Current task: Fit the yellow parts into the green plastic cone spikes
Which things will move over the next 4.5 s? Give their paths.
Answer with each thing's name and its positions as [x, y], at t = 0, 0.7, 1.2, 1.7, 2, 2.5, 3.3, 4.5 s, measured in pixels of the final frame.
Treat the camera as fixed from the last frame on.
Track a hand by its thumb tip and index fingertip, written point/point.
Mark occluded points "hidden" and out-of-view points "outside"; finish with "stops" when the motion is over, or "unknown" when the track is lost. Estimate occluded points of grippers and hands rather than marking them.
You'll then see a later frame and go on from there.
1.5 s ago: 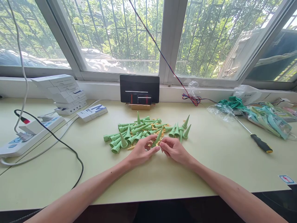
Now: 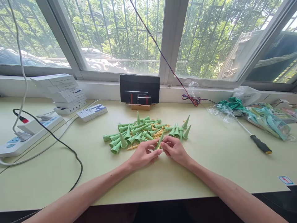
green plastic cone spike: [160, 141] [160, 139] [159, 141] [160, 147] [160, 147] [160, 146] [159, 150] [159, 150]
small yellow plastic part: [161, 147] [161, 145] [161, 146] [165, 154] stops
left hand: [162, 150]/[161, 139] [161, 148]/[161, 139] [162, 151]/[161, 140] [162, 155]/[163, 141] [161, 154]/[162, 140] [162, 152]/[162, 145] [156, 144]/[154, 151] [156, 145]/[154, 151]
right hand: [161, 144]/[164, 147] [163, 140]/[164, 147] [162, 140]/[163, 143] [164, 139]/[166, 143] [163, 139]/[165, 144] [166, 135]/[168, 143] [165, 136]/[161, 132] [165, 136]/[160, 136]

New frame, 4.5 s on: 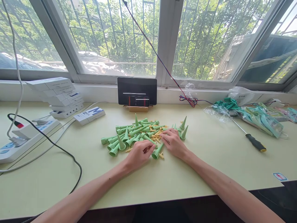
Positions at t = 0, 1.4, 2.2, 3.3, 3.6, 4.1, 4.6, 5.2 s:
green plastic cone spike: [157, 151] [157, 151] [157, 151] [159, 146] [156, 135] [152, 134] stops
left hand: [154, 146]/[153, 153] [154, 144]/[156, 146] [157, 149]/[156, 150] [158, 148]/[156, 152] [154, 139]/[154, 141] stops
right hand: [163, 138]/[158, 137] [160, 144]/[157, 144] [163, 139]/[162, 142] [165, 138]/[163, 139] [165, 137]/[164, 137] [164, 139]/[162, 138] stops

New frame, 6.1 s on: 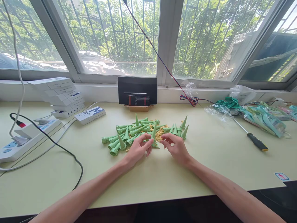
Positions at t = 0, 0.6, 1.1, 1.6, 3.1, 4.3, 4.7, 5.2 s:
right hand: [161, 141]/[161, 140] [161, 141]/[161, 140] [161, 140]/[161, 141] [162, 140]/[161, 144] [162, 140]/[160, 142] [160, 143]/[161, 140] [161, 141]/[162, 143] [163, 140]/[163, 147]

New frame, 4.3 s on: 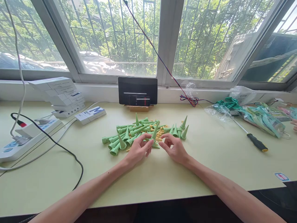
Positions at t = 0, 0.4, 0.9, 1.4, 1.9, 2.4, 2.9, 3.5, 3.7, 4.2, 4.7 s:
left hand: [154, 140]/[154, 140] [155, 141]/[154, 141] [155, 142]/[155, 140] [155, 141]/[155, 141] [155, 142]/[155, 140] [155, 141]/[155, 140] [155, 142]/[154, 140] [157, 145]/[156, 141] [157, 145]/[157, 142] [158, 146]/[156, 145] [158, 145]/[154, 148]
right hand: [160, 143]/[161, 140] [161, 141]/[162, 143] [163, 140]/[163, 147] [161, 142]/[161, 141] [162, 141]/[163, 146] [161, 142]/[160, 141] [161, 141]/[162, 143] [163, 140]/[164, 148] [162, 141]/[164, 149] [160, 143]/[163, 150] [159, 144]/[159, 148]

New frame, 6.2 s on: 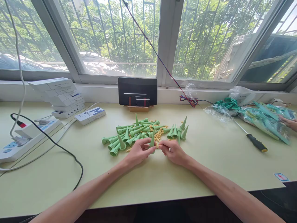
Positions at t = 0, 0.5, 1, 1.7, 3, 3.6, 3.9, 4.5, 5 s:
right hand: [160, 146]/[161, 152] [160, 145]/[162, 154] [158, 147]/[158, 145] [158, 148]/[161, 152] [159, 147]/[162, 155] [159, 147]/[161, 155] [158, 145]/[158, 148] stops

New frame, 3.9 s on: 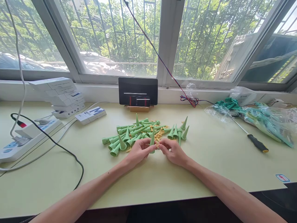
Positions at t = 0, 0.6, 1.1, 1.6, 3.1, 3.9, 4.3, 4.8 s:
left hand: [158, 145]/[158, 148] [156, 144]/[158, 144] [156, 145]/[157, 147] [156, 145]/[157, 147] [156, 145]/[162, 140] [157, 145]/[160, 144] stops

